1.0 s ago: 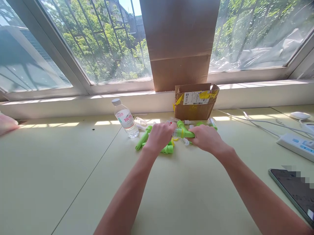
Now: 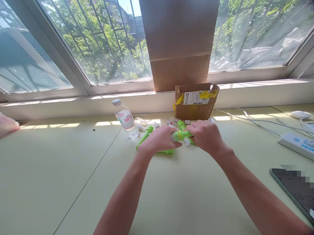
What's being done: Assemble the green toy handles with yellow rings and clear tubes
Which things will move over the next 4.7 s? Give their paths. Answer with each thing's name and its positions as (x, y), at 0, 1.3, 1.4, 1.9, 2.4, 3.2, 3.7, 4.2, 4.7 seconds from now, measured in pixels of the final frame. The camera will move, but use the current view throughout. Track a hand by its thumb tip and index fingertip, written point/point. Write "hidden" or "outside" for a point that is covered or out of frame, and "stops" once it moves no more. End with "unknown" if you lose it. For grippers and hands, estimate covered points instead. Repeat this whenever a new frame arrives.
green toy handle with clear tube and yellow ring: (186, 134) (189, 135) (188, 135) (191, 137) (188, 137) (189, 141) (188, 141) (188, 143) (191, 144)
left hand: (180, 144)/(174, 142) (182, 143)/(178, 141) (183, 146)/(176, 144) (177, 140)/(177, 139) (183, 149)/(176, 147) (181, 153)/(175, 151) (177, 147)/(177, 143) (175, 146)/(176, 145) (190, 159)/(180, 155)
right hand: (192, 130)/(195, 135) (195, 133)/(198, 137) (193, 131)/(196, 134) (197, 139)/(198, 141) (189, 130)/(192, 134) (188, 134)/(191, 138) (193, 140)/(195, 143) (194, 143)/(194, 145) (190, 133)/(195, 138)

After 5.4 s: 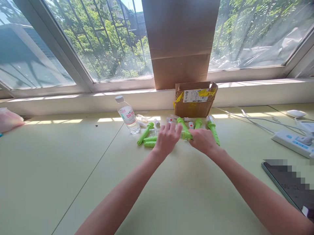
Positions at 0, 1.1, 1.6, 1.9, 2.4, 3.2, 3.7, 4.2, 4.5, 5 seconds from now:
green toy handle with clear tube and yellow ring: (188, 136) (221, 131) (220, 136) stops
yellow ring: hidden (171, 138) (171, 138) (171, 138) (171, 138) hidden hidden (178, 139) stops
left hand: (172, 133)/(178, 128) (186, 158)/(183, 161) (186, 158)/(182, 161) (186, 158)/(183, 160) (186, 158)/(183, 160) (184, 153)/(181, 150) (185, 154)/(183, 148) (187, 156)/(184, 150) (187, 156)/(184, 151) (188, 158)/(184, 154)
right hand: (191, 138)/(192, 138) (223, 133)/(223, 125) (220, 128)/(220, 128) (200, 137)/(205, 145) (193, 145)/(199, 152) stops

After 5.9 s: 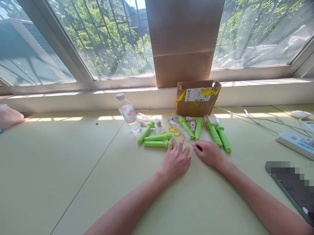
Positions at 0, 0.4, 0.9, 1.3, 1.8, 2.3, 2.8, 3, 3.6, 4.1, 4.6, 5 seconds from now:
green toy handle: (158, 144) (158, 144) (158, 144) (159, 144) (168, 146) (171, 149) (171, 149) (172, 149) (172, 149) (173, 148) stops
yellow ring: (181, 142) (181, 140) (190, 145) (194, 141) (199, 142) (193, 138) (194, 139) (194, 139) (200, 139) (195, 148) stops
left hand: (190, 158)/(188, 151) (189, 157)/(189, 154) (190, 158)/(191, 157) (182, 150)/(180, 143) (179, 153)/(184, 143) (182, 152)/(181, 144) (182, 152)/(182, 145) (183, 152)/(182, 145) (182, 152)/(181, 145) (184, 153)/(184, 146) stops
right hand: (194, 145)/(200, 152) (194, 146)/(195, 149) (192, 148)/(191, 149) (195, 144)/(197, 147) (197, 142)/(200, 148) (195, 144)/(193, 142) (194, 144)/(195, 143) (196, 144)/(195, 141) (200, 141)/(197, 140) (193, 147)/(193, 141) (195, 146)/(193, 145) (195, 146)/(191, 145)

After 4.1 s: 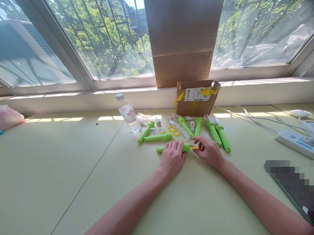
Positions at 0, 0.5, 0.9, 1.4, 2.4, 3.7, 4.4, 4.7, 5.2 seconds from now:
yellow ring: (195, 148) (194, 148) (192, 148) (191, 147) stops
right hand: (193, 147)/(193, 141) (195, 146)/(193, 145) (195, 146)/(191, 144) (192, 146)/(189, 144) (192, 145)/(189, 143) (191, 146)/(186, 143) (188, 149)/(185, 144) (188, 151)/(186, 143) (188, 152)/(190, 144)

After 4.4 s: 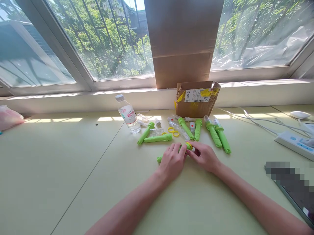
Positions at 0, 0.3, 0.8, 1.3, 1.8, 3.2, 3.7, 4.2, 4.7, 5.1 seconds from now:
green toy handle: (174, 153) (174, 153) (175, 154) (176, 153) (176, 153) (183, 155) (184, 154) (185, 160) (185, 160) (184, 162)
yellow ring: (189, 145) (189, 144) (191, 146) (191, 146) (191, 146) (196, 146) stops
left hand: (185, 153)/(186, 148) (184, 152)/(186, 147) (185, 153)/(186, 148) (186, 153)/(188, 149) (187, 154)/(189, 147) (187, 155)/(187, 153) (191, 153)/(189, 154) (192, 152)/(190, 158) (196, 158)/(191, 158) (195, 158)/(191, 158)
right hand: (188, 151)/(185, 145) (188, 153)/(186, 144) (188, 153)/(190, 145) (189, 154)/(192, 148) (190, 154)/(192, 150) (194, 150)/(199, 150) (194, 150)/(200, 149) (194, 150)/(200, 150) stops

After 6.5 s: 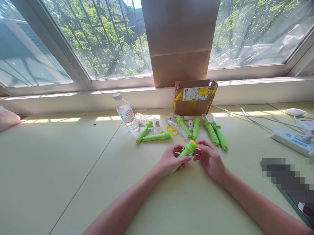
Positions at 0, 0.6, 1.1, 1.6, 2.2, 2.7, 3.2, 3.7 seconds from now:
green toy handle: (184, 157) (184, 157) (185, 149) (185, 149) (185, 151) (184, 153) (185, 148) (185, 150)
left hand: (193, 157)/(190, 152) (192, 158)/(192, 156) (187, 155)/(182, 147) (186, 154)/(182, 151) (187, 152)/(185, 156) (185, 149)/(183, 159) (189, 152)/(184, 151) (187, 152)/(183, 155)
right hand: (199, 146)/(197, 146) (200, 151)/(195, 143) stops

